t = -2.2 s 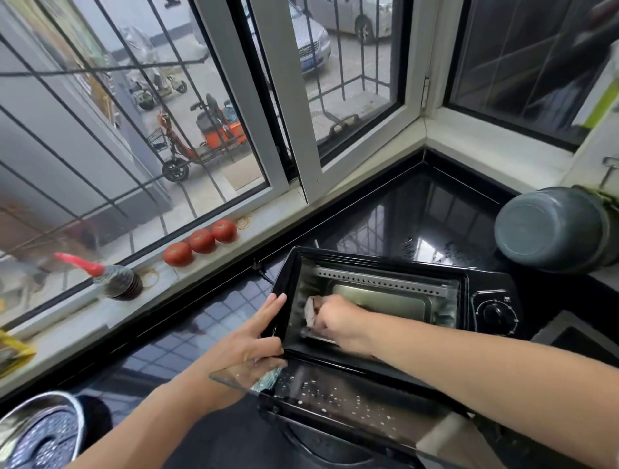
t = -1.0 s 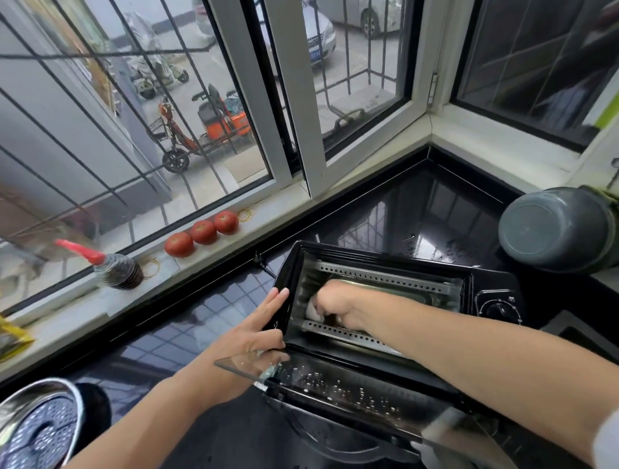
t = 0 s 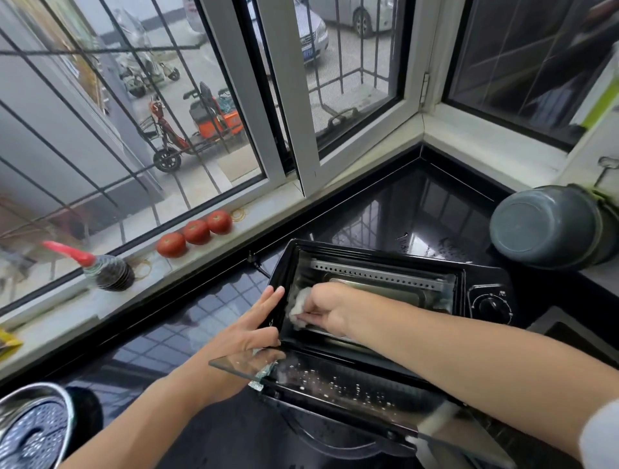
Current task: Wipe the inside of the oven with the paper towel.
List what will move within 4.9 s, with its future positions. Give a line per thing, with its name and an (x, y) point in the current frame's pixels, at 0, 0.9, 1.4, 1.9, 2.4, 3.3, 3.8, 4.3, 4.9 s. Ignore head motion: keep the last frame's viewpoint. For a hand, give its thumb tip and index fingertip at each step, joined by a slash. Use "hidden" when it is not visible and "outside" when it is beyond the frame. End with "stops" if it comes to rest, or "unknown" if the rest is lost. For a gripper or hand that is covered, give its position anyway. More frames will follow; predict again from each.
white paper towel: (300, 307) (317, 267) (310, 259) (324, 261) (416, 273) (318, 258) (416, 272) (430, 280) (316, 285)
left hand: (281, 347)/(266, 353) (285, 341)/(263, 350) (287, 339)/(263, 345) (289, 334)/(270, 340) (286, 331)/(275, 341) (286, 326)/(274, 340) (287, 341)/(273, 342) (281, 344)/(274, 353) (286, 344)/(276, 343)
right hand: (304, 317)/(297, 308) (317, 284)/(308, 265) (292, 293)/(293, 257) (327, 293)/(325, 262) (415, 300)/(412, 286) (313, 290)/(313, 281) (415, 296)/(425, 286) (410, 294)/(408, 297) (330, 299)/(320, 287)

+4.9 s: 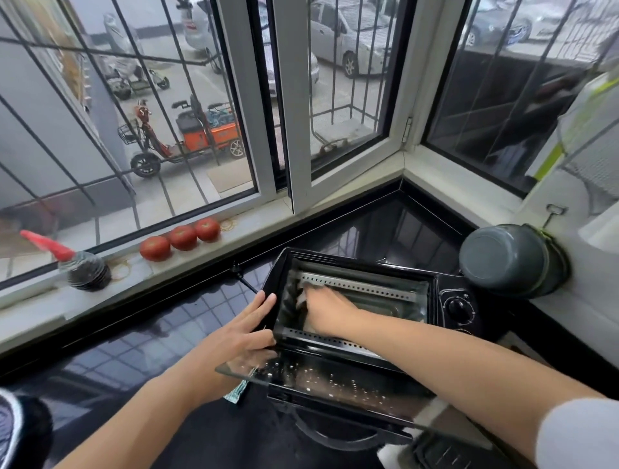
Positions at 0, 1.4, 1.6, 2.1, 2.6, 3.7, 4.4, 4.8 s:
white paper towel: (303, 296) (301, 313) (297, 314) (286, 315) (291, 349) (512, 384) (421, 280) (391, 281)
black toaster oven with glass door: (366, 325) (370, 334) (370, 332) (370, 332) (369, 336) (343, 375) (346, 352) (351, 349)
left hand: (273, 350)/(262, 349) (274, 357)/(268, 352) (269, 360)/(266, 351) (273, 364)/(268, 359) (273, 372)/(268, 367) (259, 389)/(280, 389) (286, 379)/(321, 370) (272, 373)/(321, 366)
right hand: (316, 310)/(306, 298) (304, 322)/(300, 313) (305, 312)/(298, 309) (302, 324)/(280, 305) (303, 349)/(300, 362) (503, 361)/(491, 377) (432, 274)/(421, 266) (424, 291)/(397, 287)

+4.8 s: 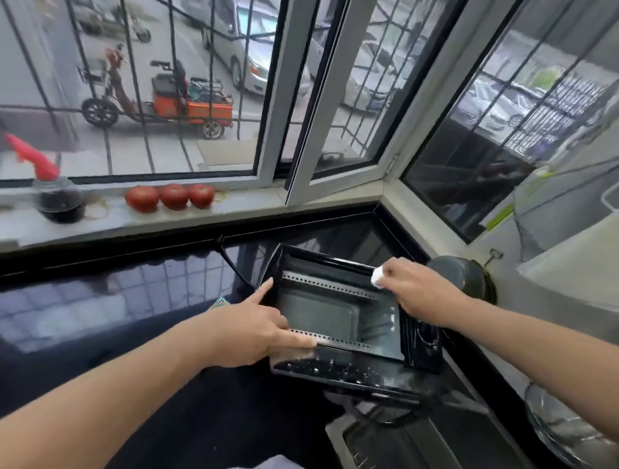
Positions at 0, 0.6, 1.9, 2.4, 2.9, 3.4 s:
white paper towel: (378, 277) (379, 285) (318, 272) (323, 274) (384, 286) (382, 286)
black toaster oven with glass door: (346, 321) (344, 318) (346, 309) (347, 311) (346, 314) (343, 316)
left hand: (269, 332)/(318, 332) (270, 326)/(315, 327) (272, 330)/(318, 328) (276, 333)/(319, 327) (287, 337)/(318, 334) (284, 340)/(317, 335)
right hand: (403, 289)/(382, 283) (362, 309)/(366, 305) (325, 303)/(319, 278) (331, 302)/(327, 283) (357, 291)/(359, 293) (384, 287)/(384, 283)

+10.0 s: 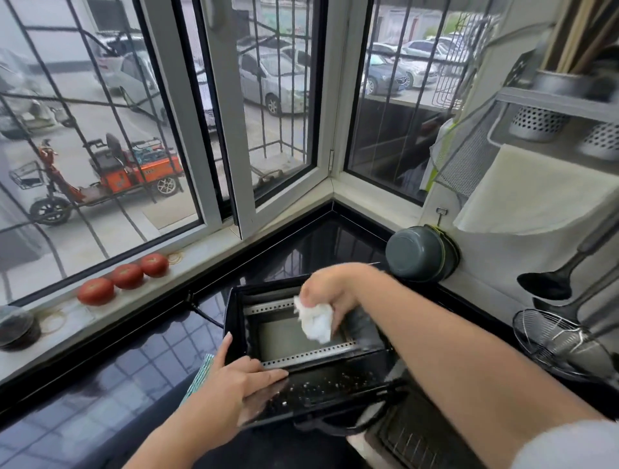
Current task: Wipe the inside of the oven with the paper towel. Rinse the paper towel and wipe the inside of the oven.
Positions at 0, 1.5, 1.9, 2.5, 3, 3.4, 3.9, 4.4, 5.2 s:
white paper towel: (315, 320) hidden (516, 417) (524, 417) (522, 428) (519, 447) outside hidden hidden
black toaster oven with glass door: (309, 338) (343, 351) (350, 357) (346, 353) (344, 352) (343, 353) (349, 355) (350, 352) (346, 347)
left hand: (274, 386)/(289, 376) (300, 406)/(308, 400) (304, 410)/(319, 405) (300, 412)/(307, 413) (300, 411)/(308, 409) (298, 413)/(309, 399) (301, 412)/(319, 405) (303, 413)/(317, 405) (302, 411)/(312, 401)

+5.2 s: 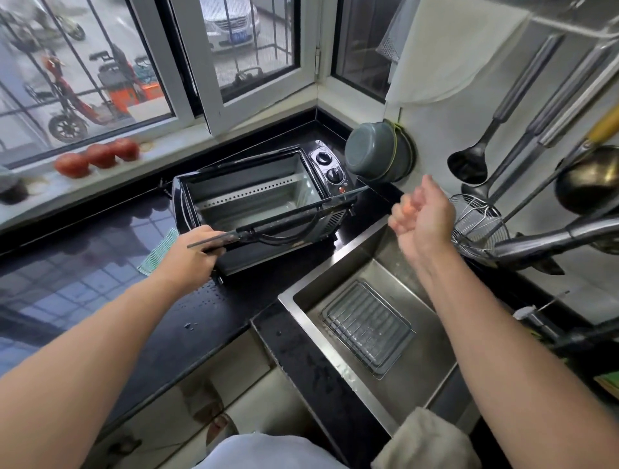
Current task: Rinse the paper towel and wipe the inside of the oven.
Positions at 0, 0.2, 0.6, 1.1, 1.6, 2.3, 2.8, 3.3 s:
white paper towel: hidden hidden (400, 237) (350, 127) (270, 142) (257, 221) (279, 202) (253, 226)
black toaster oven with glass door: (263, 206) (265, 207) (263, 207) (250, 199) (241, 196) (252, 194) (250, 185) (250, 185)
left hand: (217, 249)/(227, 243) (221, 248)/(233, 245) (208, 256)/(238, 235) (189, 242)/(230, 225) (200, 230)/(232, 208) (202, 240)/(231, 222) (204, 227)/(231, 215) (207, 229)/(230, 214)
right hand: (422, 177)/(428, 205) (363, 296)/(358, 300) (392, 235)/(399, 241) (352, 125)/(359, 124) (258, 108)/(265, 115) (271, 227)/(274, 229) (260, 219)/(266, 221) (256, 221)/(262, 221)

